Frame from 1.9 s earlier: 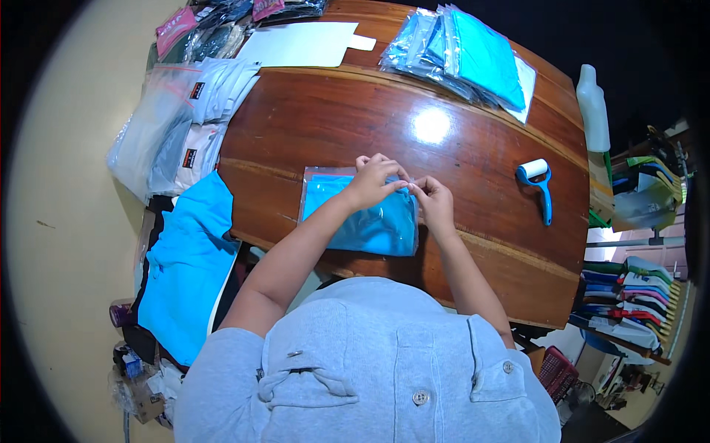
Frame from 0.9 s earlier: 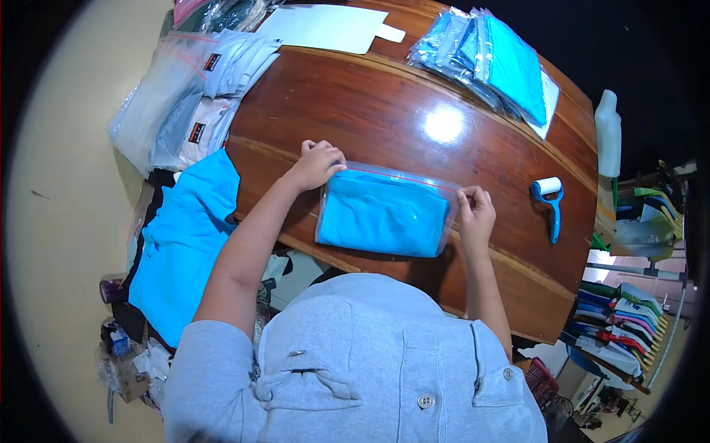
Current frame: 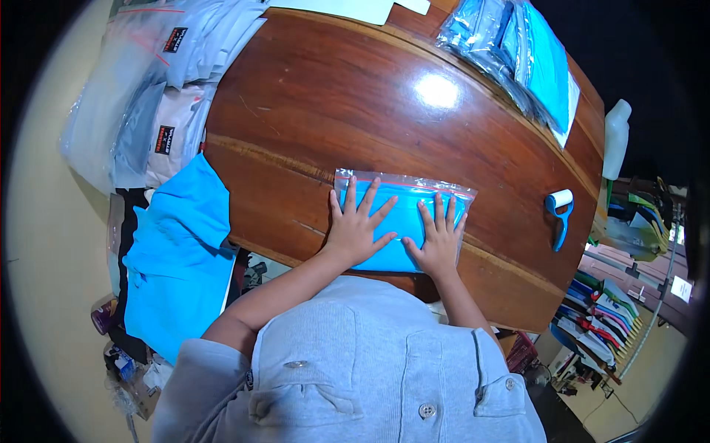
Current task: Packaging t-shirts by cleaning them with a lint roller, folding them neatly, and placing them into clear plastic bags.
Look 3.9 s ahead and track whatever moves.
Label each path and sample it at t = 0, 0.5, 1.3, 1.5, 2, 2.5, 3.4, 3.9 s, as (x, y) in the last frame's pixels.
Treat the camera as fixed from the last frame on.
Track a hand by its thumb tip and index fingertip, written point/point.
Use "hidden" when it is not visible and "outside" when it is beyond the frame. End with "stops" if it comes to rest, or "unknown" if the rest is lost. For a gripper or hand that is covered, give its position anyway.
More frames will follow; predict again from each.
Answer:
blue t-shirt in clear zip bag: (399, 223) (402, 227) (406, 235) (412, 246) (510, 329) (459, 245) (598, 343) (656, 103)

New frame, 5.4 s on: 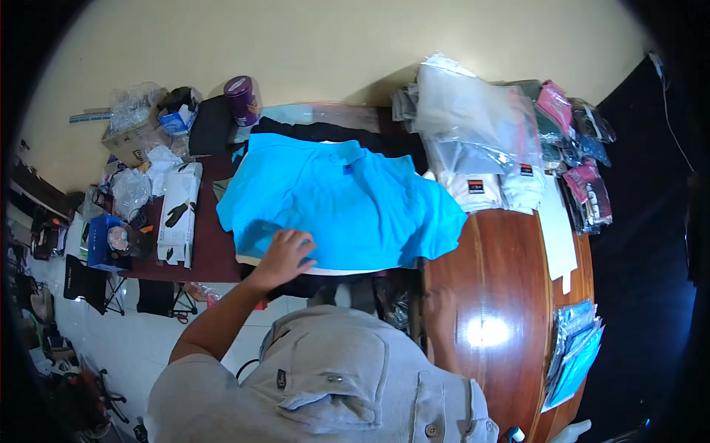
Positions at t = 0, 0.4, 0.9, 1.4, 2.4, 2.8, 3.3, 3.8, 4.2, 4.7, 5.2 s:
loose bright blue t-shirt: (338, 205) (310, 189) (280, 138) (284, 111) (366, 145) (392, 164) (478, 258) (552, 392) (542, 436) outside outside
left hand: (314, 266)/(316, 252) (277, 257)/(276, 251) (251, 200)/(249, 189) (374, 262)/(381, 234) (383, 284)/(391, 270) (373, 253)/(377, 255) (379, 144)/(390, 132) (510, 283)/(524, 245) (563, 356)/(591, 316) (567, 392)/(605, 352) (580, 396)/(624, 352)
right hand: (426, 303)/(432, 293) (364, 274)/(363, 262) (450, 207)/(449, 203) (370, 266)/(377, 249) (400, 280)/(405, 269) (395, 281)/(403, 275) (503, 389)/(528, 382) outside outside outside unknown

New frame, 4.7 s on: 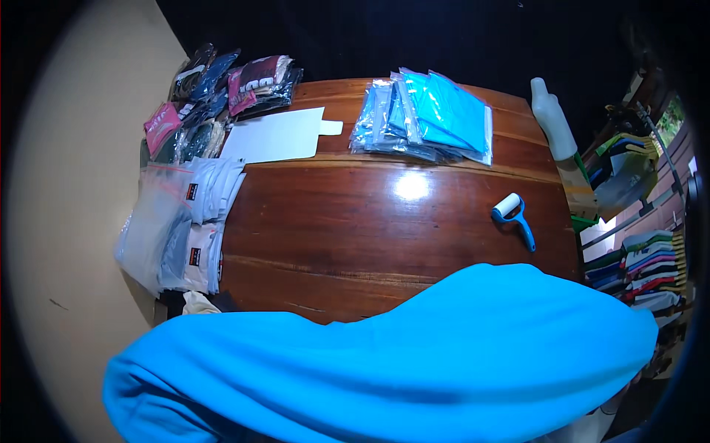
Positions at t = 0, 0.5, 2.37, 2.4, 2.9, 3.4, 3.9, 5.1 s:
loose bright blue t-shirt: (383, 371) (362, 363) (374, 267) (374, 263) (378, 205) (383, 250) (382, 261) (383, 263)
left hand: (268, 309)/(201, 256) (280, 286)/(187, 224) (205, 225)/(200, 218) (210, 209)/(205, 204) (149, 232)/(151, 227) (278, 324)/(273, 318) (282, 337)/(276, 327) (292, 244)/(281, 231)
right hand: (594, 304)/(610, 294) (615, 292)/(641, 287) (579, 216)/(580, 210) (573, 201)/(574, 197) (601, 250)/(607, 242) (501, 313)/(508, 309) (499, 332)/(506, 326) (480, 190)/(487, 183)

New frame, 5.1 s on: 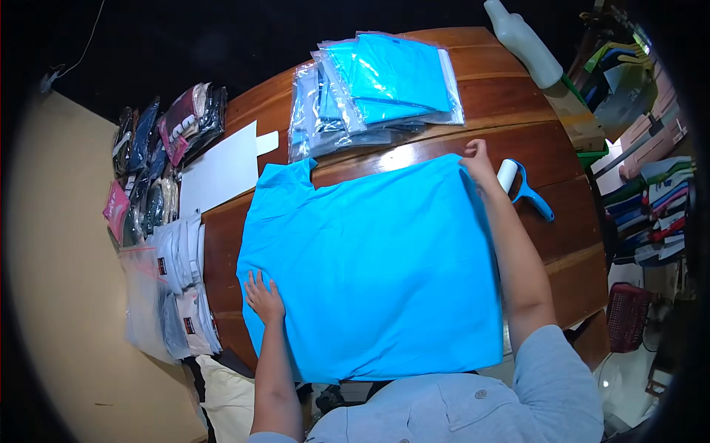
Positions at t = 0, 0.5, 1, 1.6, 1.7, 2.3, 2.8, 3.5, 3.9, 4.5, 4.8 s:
lint roller with blue handle: (521, 188) (521, 188) (521, 188) (454, 233) (456, 259) (381, 320) (426, 311) (485, 251) (278, 262) (479, 197) (490, 330)
left hand: (271, 282)/(257, 272) (271, 280)/(257, 268) (266, 328)/(252, 322) (269, 351)/(262, 353) (270, 350)/(262, 352) (281, 345)/(269, 335) (287, 349)/(274, 338) (250, 242)/(247, 229) (254, 239)/(253, 223) (252, 235)/(250, 220) (241, 251)/(232, 238)
right hand: (460, 157)/(465, 146) (423, 197)/(434, 171) (526, 200)/(545, 181) (470, 262)/(475, 247) (467, 280)/(474, 264) (427, 318)/(404, 317) (461, 318)/(443, 310) (511, 252)/(500, 239) (310, 249)/(299, 244) (498, 218)/(501, 193) (493, 353)/(509, 331)

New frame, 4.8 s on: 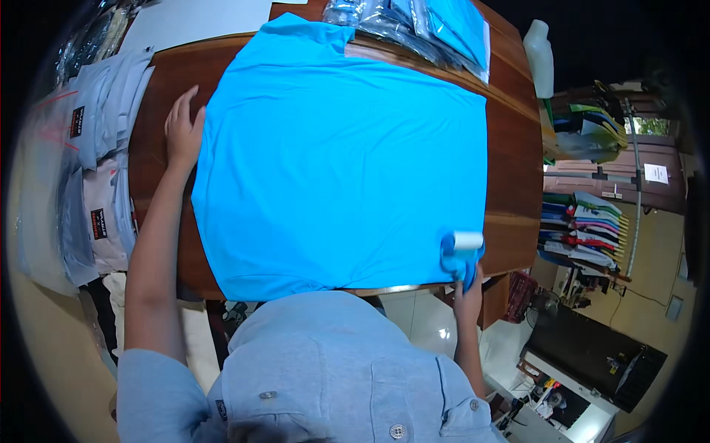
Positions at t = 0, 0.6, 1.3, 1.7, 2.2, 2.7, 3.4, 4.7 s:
lint roller with blue handle: (464, 256) (459, 110) (442, 239) (416, 100) (419, 257) (340, 140) (215, 248) (521, 224)
left hand: (202, 108)/(194, 88) (208, 206)/(197, 183) (198, 203)/(190, 181) (196, 201)/(189, 179) (203, 204)/(190, 179) (213, 202)/(203, 181) (183, 210)/(180, 187) (222, 284)/(220, 278)
right hand: (463, 277)/(478, 260) (469, 116)/(475, 111) (444, 256)/(453, 238) (410, 107)/(424, 96) (423, 277)/(435, 252) (360, 162)/(369, 139) (275, 232)/(246, 228) (458, 257)/(467, 256)

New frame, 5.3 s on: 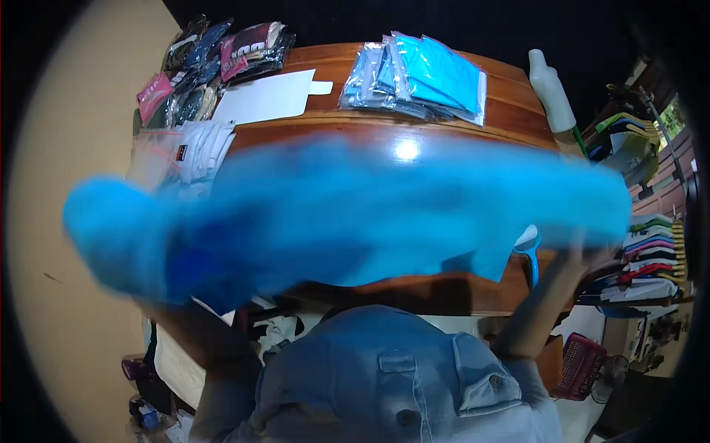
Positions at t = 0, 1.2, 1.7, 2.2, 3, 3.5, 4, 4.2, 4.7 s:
loose bright blue t-shirt: (355, 216) (374, 226) (378, 212) (359, 131) (374, 204) (368, 210) stops
lint roller with blue handle: (529, 248) (529, 248) (529, 248) (529, 248) (529, 248) (526, 248) (426, 229) (298, 256) (473, 264)
left hand: (108, 221)/(132, 192) (224, 255)/(223, 252) (201, 144)/(215, 140) (123, 147)/(141, 126) (263, 276)/(255, 264) (259, 279)/(251, 267) (264, 241)/(259, 223) stops
right hand: (619, 226)/(614, 198) (515, 261)/(517, 251) (550, 162)/(552, 154) (603, 165)/(614, 148) (493, 269)/(507, 255) (530, 275)/(547, 259) (460, 242)/(452, 230) (345, 252)/(333, 249) (496, 270)/(495, 256)

